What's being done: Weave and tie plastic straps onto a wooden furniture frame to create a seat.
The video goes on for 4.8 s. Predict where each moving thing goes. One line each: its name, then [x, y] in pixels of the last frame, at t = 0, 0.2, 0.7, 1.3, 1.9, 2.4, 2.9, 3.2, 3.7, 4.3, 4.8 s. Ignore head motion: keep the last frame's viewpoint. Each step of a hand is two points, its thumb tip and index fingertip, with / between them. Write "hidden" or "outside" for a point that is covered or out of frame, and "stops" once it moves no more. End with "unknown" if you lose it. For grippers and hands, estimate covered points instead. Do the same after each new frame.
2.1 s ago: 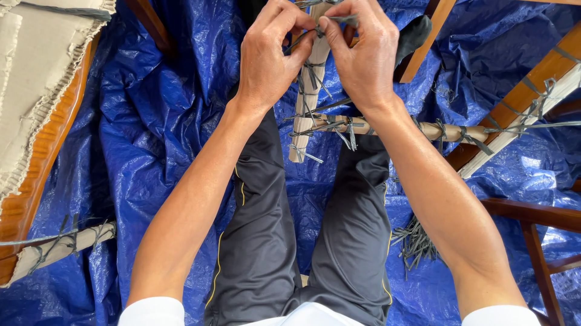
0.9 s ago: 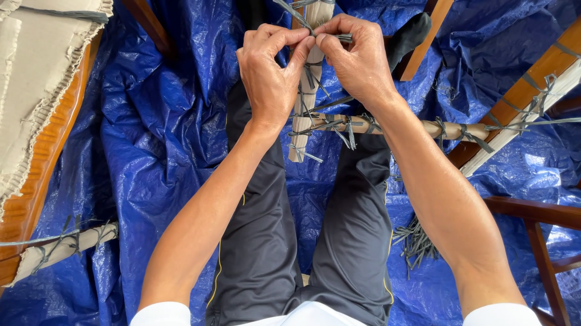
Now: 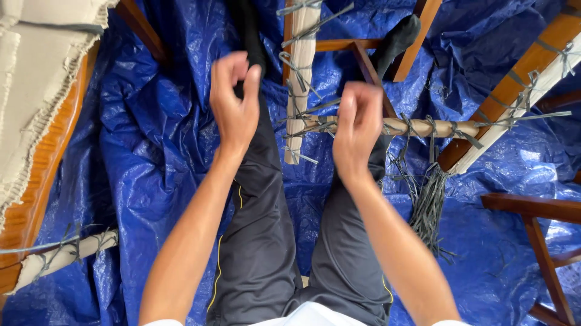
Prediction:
grey plastic strap: hidden hidden hidden hidden hidden hidden hidden [458, 239] [458, 243] [481, 217] [517, 155]
left hand: [256, 67]/[245, 58] [266, 159]/[259, 154] [298, 217]/[288, 194] [299, 217]/[296, 204] [296, 219]/[296, 206] [331, 242]/[332, 229] [352, 270]/[354, 255] [373, 290]/[379, 275] [418, 284]/[424, 269] [435, 285]/[443, 267] [455, 168]/[457, 156]
right hand: [348, 94]/[347, 93] [320, 193]/[320, 194] [303, 223]/[301, 222] [305, 223]/[303, 222] [422, 220]/[422, 217] [435, 220]/[440, 215] [445, 230]/[448, 224] [456, 238]/[459, 232] [469, 236]/[469, 230] [485, 218]/[486, 210] [530, 165]/[529, 156]

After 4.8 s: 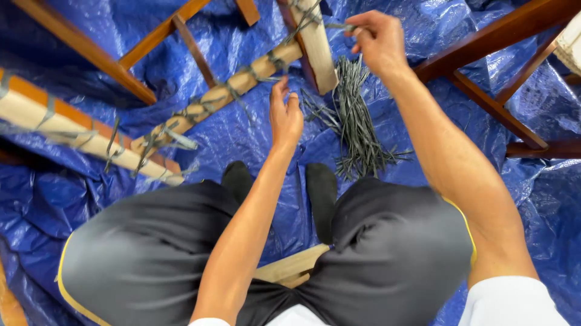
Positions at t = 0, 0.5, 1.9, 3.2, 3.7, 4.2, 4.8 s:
grey plastic strap: [337, 26] [325, 20] [309, 49] [309, 54] [311, 36] stops
left hand: [293, 91]/[287, 75] [291, 56]/[285, 44] [321, 51]/[317, 62] [295, 46]/[303, 53] [285, 61]/[288, 54] [277, 58]/[283, 56] [274, 54]/[283, 53]
right hand: [357, 26]/[348, 16] [323, 13]/[317, 8] [312, 54]/[302, 36] [312, 51]/[308, 38] [341, 3]/[337, 13] [350, 1]/[345, 9] [318, 32]/[325, 34]

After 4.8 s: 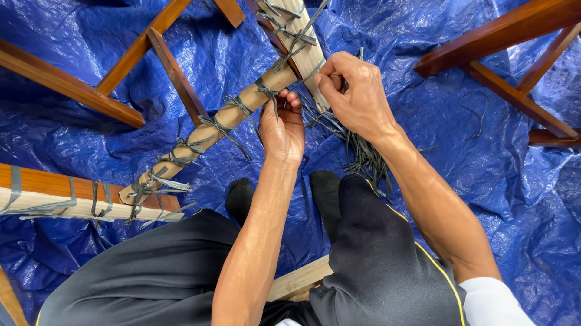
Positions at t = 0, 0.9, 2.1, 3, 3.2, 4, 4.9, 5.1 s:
grey plastic strap: hidden hidden hidden hidden hidden hidden [373, 117] [362, 98]
left hand: [269, 90]/[279, 89] [305, 81]/[310, 89] [305, 84]/[309, 86] [311, 90]/[304, 84] [309, 89]/[305, 90] [296, 142]/[289, 135] [284, 166]/[280, 162] [280, 122]/[278, 116]
right hand: [317, 77]/[325, 79] [317, 85]/[318, 88] [318, 81]/[320, 89] [317, 78]/[310, 84] [319, 73]/[319, 82] [360, 130]/[361, 129] [357, 138]/[364, 126] [365, 98]/[368, 84]

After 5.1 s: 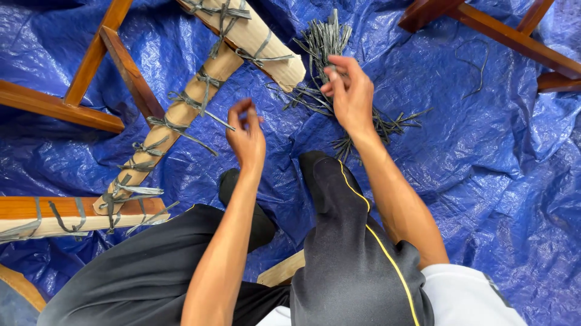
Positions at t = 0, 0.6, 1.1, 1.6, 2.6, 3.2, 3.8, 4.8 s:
grey plastic strap: [330, 72] [285, 24] [289, 31] [299, 53] [254, 85] [255, 94] [254, 91] [262, 81]
left hand: [251, 107]/[250, 101] [262, 60]/[261, 78] [262, 65]/[259, 58] [257, 59]/[257, 59] [257, 95]/[259, 102] [274, 108]/[273, 113] [251, 91]/[257, 78] [252, 79]/[256, 81]
right hand: [334, 72]/[335, 56] [290, 23]/[276, 19] [288, 27]/[281, 21] [302, 55]/[305, 60] [263, 91]/[263, 84] [271, 92]/[263, 82] [265, 98]/[260, 93] [266, 88]/[267, 86]

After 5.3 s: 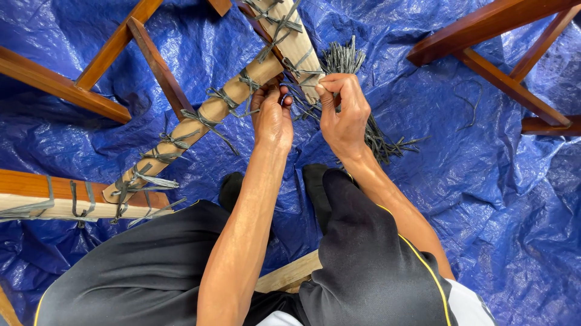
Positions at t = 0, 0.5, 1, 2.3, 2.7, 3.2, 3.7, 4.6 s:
left hand: [276, 83]/[275, 78] [276, 78]/[278, 72] [297, 84]/[294, 80] [302, 90]/[305, 92] stops
right hand: [319, 83]/[327, 88] [310, 88]/[313, 84] [317, 86]/[322, 90] [320, 96]/[333, 83] [310, 99]/[311, 86] [313, 99]/[314, 93] [312, 102]/[312, 90] [310, 94]/[314, 89]

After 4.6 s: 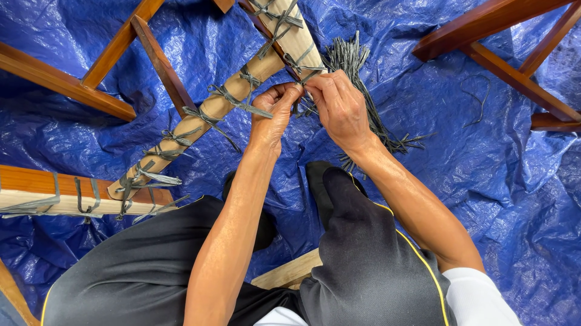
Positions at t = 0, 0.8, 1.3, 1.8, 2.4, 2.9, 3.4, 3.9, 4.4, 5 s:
grey plastic strap: [304, 81] [296, 90] [302, 79] [304, 82] [308, 86] stops
grey plastic strap: hidden hidden hidden hidden hidden hidden hidden [402, 117] [358, 131] [374, 77]
left hand: [298, 88]/[301, 89] [290, 84]/[294, 90] [297, 89]/[295, 82] [298, 85]/[295, 85] [300, 95]/[294, 89] [297, 138]/[292, 132] [304, 151]/[300, 145] [296, 135]/[293, 130] [299, 141]/[296, 137] [281, 124]/[279, 121]
right hand: [308, 87]/[312, 82] [303, 93]/[302, 80] [304, 84]/[309, 82] [310, 76]/[317, 82] [340, 104]/[345, 97] [374, 162]/[374, 160] [379, 154]/[380, 149] [410, 121]/[403, 121] [371, 143]/[369, 137] [380, 85]/[377, 70]

